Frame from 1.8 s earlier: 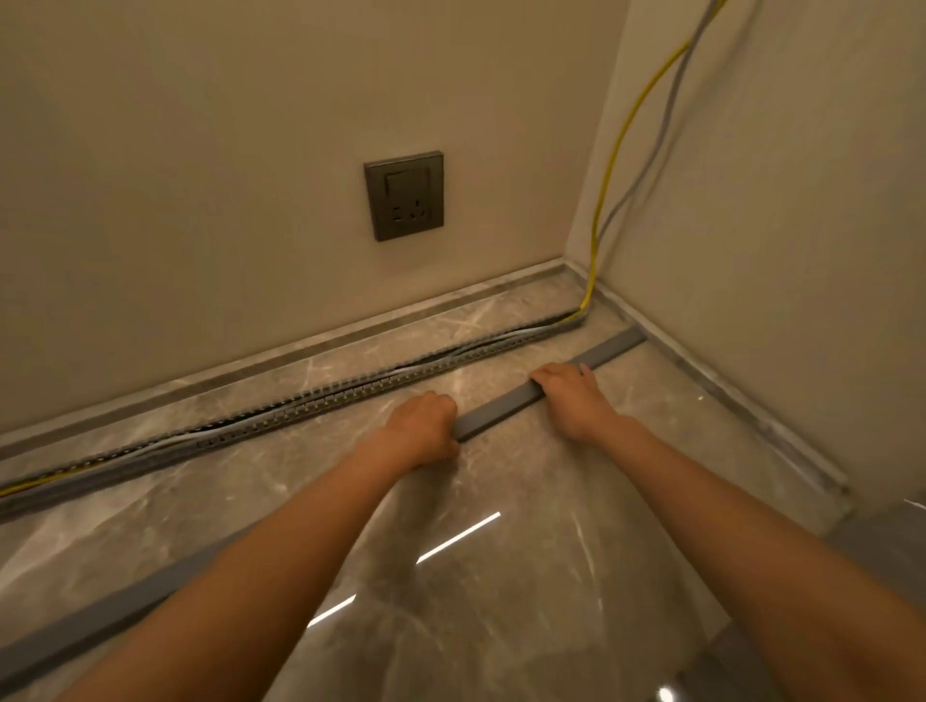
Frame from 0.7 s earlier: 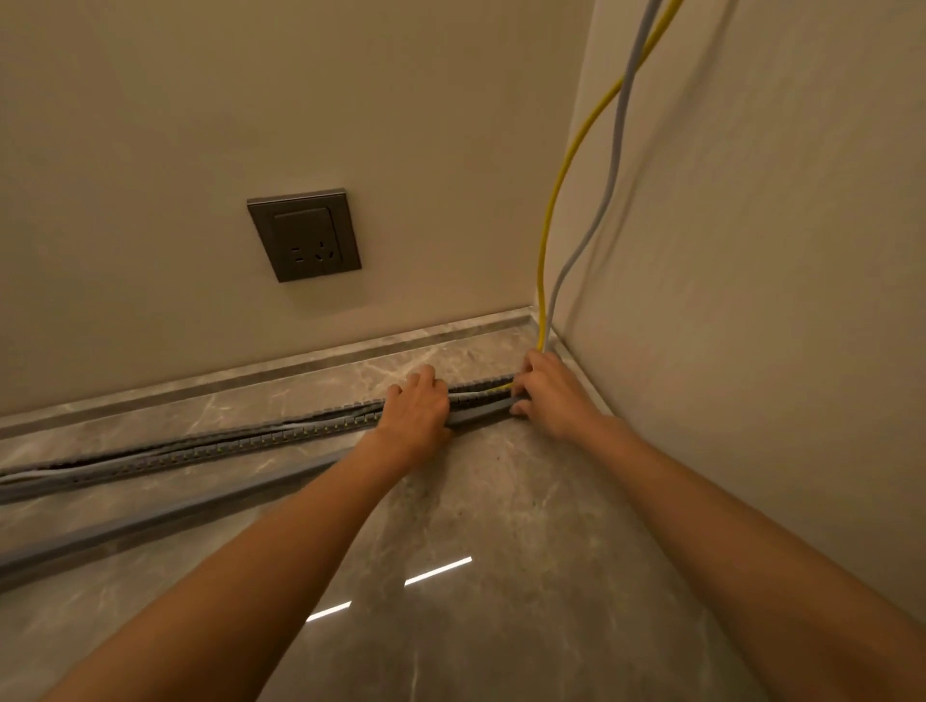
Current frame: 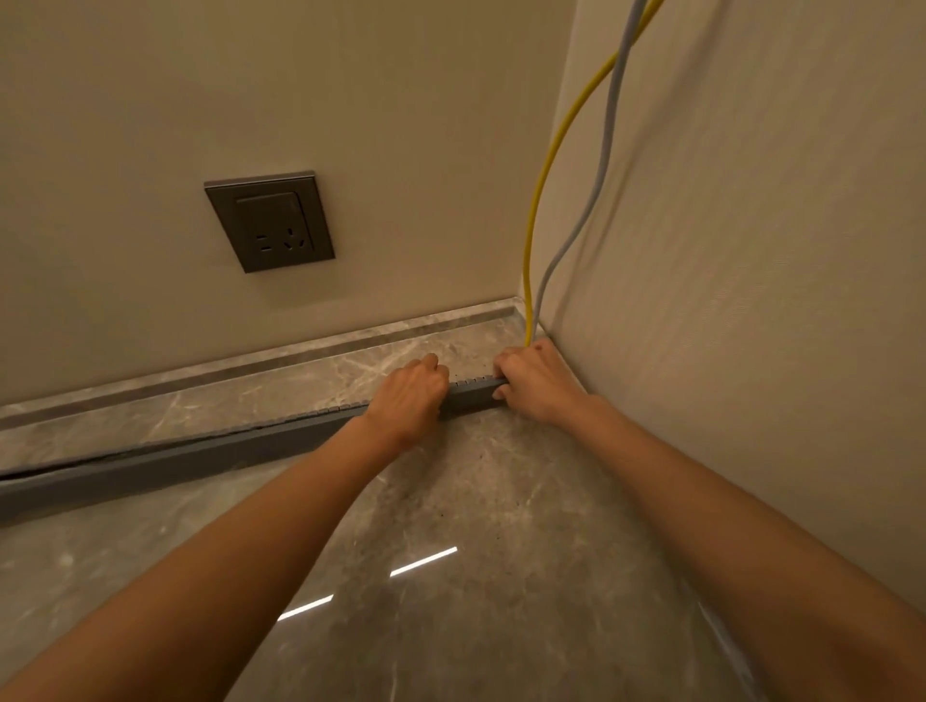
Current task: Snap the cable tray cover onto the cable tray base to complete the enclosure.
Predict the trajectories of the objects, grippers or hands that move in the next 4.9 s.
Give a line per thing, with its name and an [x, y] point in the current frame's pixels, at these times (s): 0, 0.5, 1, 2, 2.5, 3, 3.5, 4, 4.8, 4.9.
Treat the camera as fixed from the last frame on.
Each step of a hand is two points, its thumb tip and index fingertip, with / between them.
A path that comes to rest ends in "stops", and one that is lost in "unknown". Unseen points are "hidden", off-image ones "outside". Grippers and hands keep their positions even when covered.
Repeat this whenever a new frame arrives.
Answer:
gray cable tray cover: [188, 462] [195, 460] [198, 464] [211, 458] [222, 458] [225, 456] [220, 458] [163, 466] [133, 468] [128, 468]
gray slotted cable tray base: [188, 443] [191, 442] [193, 443] [200, 441] [209, 439] [210, 441] [209, 439] [174, 443] [159, 446] [155, 446]
left hand: [437, 392]/[442, 373] [433, 393]/[440, 375] [436, 397]/[441, 381] [462, 388]/[469, 373] [461, 393]/[463, 377] [463, 402]/[459, 389] [453, 409]/[449, 389] [385, 424]/[373, 404] [341, 419]/[340, 399] [343, 416]/[344, 396]
right hand: [491, 382]/[496, 373] [494, 395]/[498, 376] [494, 404]/[491, 375] [492, 401]/[488, 378] [495, 399]/[491, 381] [493, 398]/[490, 380] [494, 397]/[491, 382] [416, 419]/[421, 400] [387, 416]/[392, 391] [374, 415]/[377, 390]

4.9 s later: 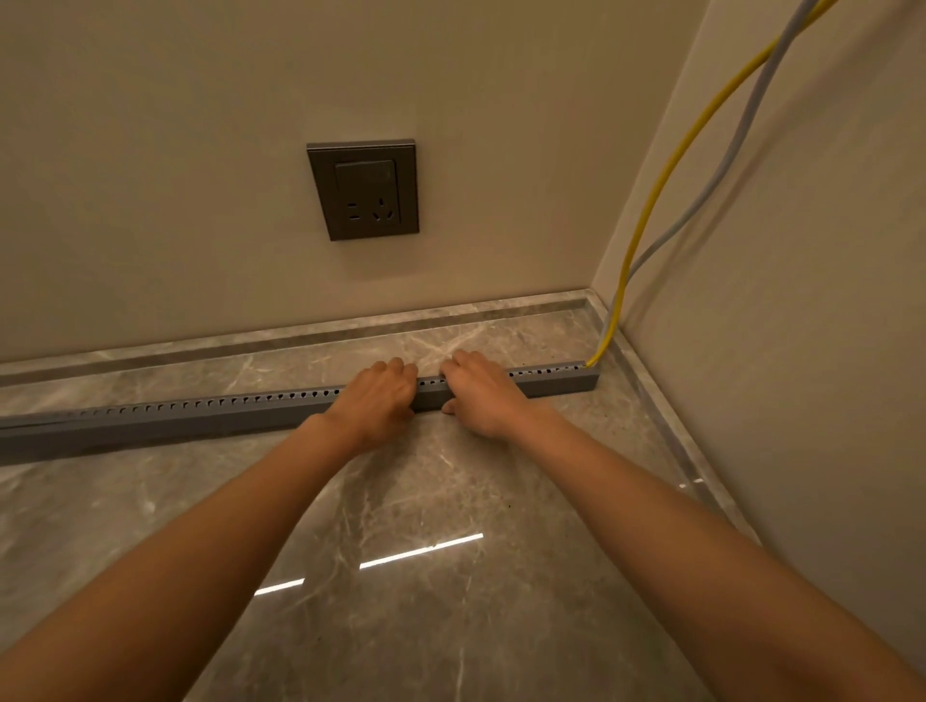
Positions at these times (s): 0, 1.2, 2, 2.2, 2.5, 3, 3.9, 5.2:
gray cable tray cover: [210, 424] [164, 433] [135, 438] [125, 438] [97, 440] [101, 441] [76, 432] [194, 387]
gray slotted cable tray base: [210, 404] [165, 409] [136, 415] [126, 415] [97, 416] [101, 419] [76, 415] [195, 402]
left hand: [412, 394]/[413, 375] [366, 405]/[363, 382] [319, 410]/[314, 394] [313, 415]/[310, 394] [267, 415]/[263, 402] [260, 419]/[250, 408] [213, 410]/[217, 397] [179, 397]/[179, 384]
right hand: [442, 397]/[445, 372] [400, 403]/[405, 382] [356, 414]/[363, 385] [354, 412]/[363, 393] [289, 415]/[301, 401] [290, 417]/[302, 402] [246, 406]/[261, 397] [262, 382]/[268, 366]

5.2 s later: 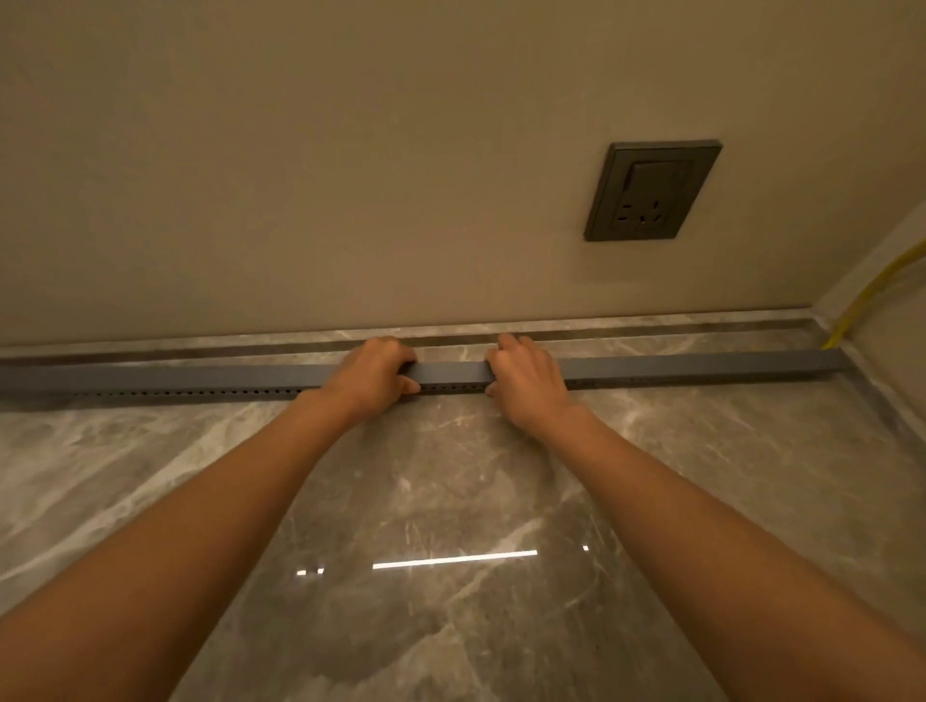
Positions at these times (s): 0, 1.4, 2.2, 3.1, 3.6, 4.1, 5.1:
gray cable tray cover: [427, 373] [332, 401] [286, 403] [255, 404] [337, 408] [292, 409] [218, 416]
gray slotted cable tray base: [427, 388] [334, 385] [288, 383] [257, 386] [337, 388] [293, 391] [220, 396]
left hand: [416, 382]/[409, 369] [323, 396]/[323, 385] [263, 406]/[266, 387] [236, 394]/[232, 382] [167, 404]/[171, 386] [147, 395]/[152, 382] [70, 406]/[81, 391]
right hand: [492, 375]/[492, 360] [343, 401]/[353, 382] [300, 405]/[312, 383] [251, 398]/[272, 387] [233, 395]/[261, 387] [163, 398]/[182, 382] [95, 410]/[121, 399]

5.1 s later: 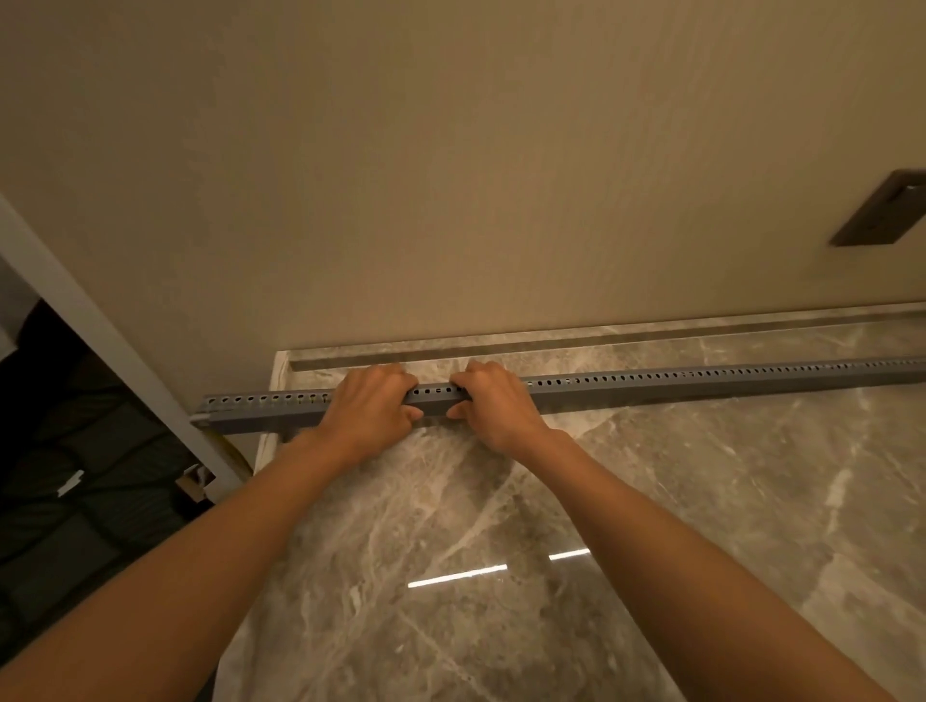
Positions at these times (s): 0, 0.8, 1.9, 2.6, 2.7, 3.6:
gray cable tray cover: [586, 398] [593, 399] [558, 401] [597, 397] [602, 396] [659, 372]
gray slotted cable tray base: [586, 381] [592, 380] [557, 381] [598, 380] [603, 380] [659, 386]
left hand: [422, 398]/[414, 386] [333, 416]/[326, 395] [241, 416]/[248, 388] [348, 461]/[376, 412] [395, 456]/[420, 402] [649, 370]/[642, 356]
right hand: [450, 401]/[456, 391] [373, 410]/[374, 398] [297, 411]/[310, 404] [461, 403]/[460, 362] [518, 399]/[520, 358] [799, 373]/[784, 359]

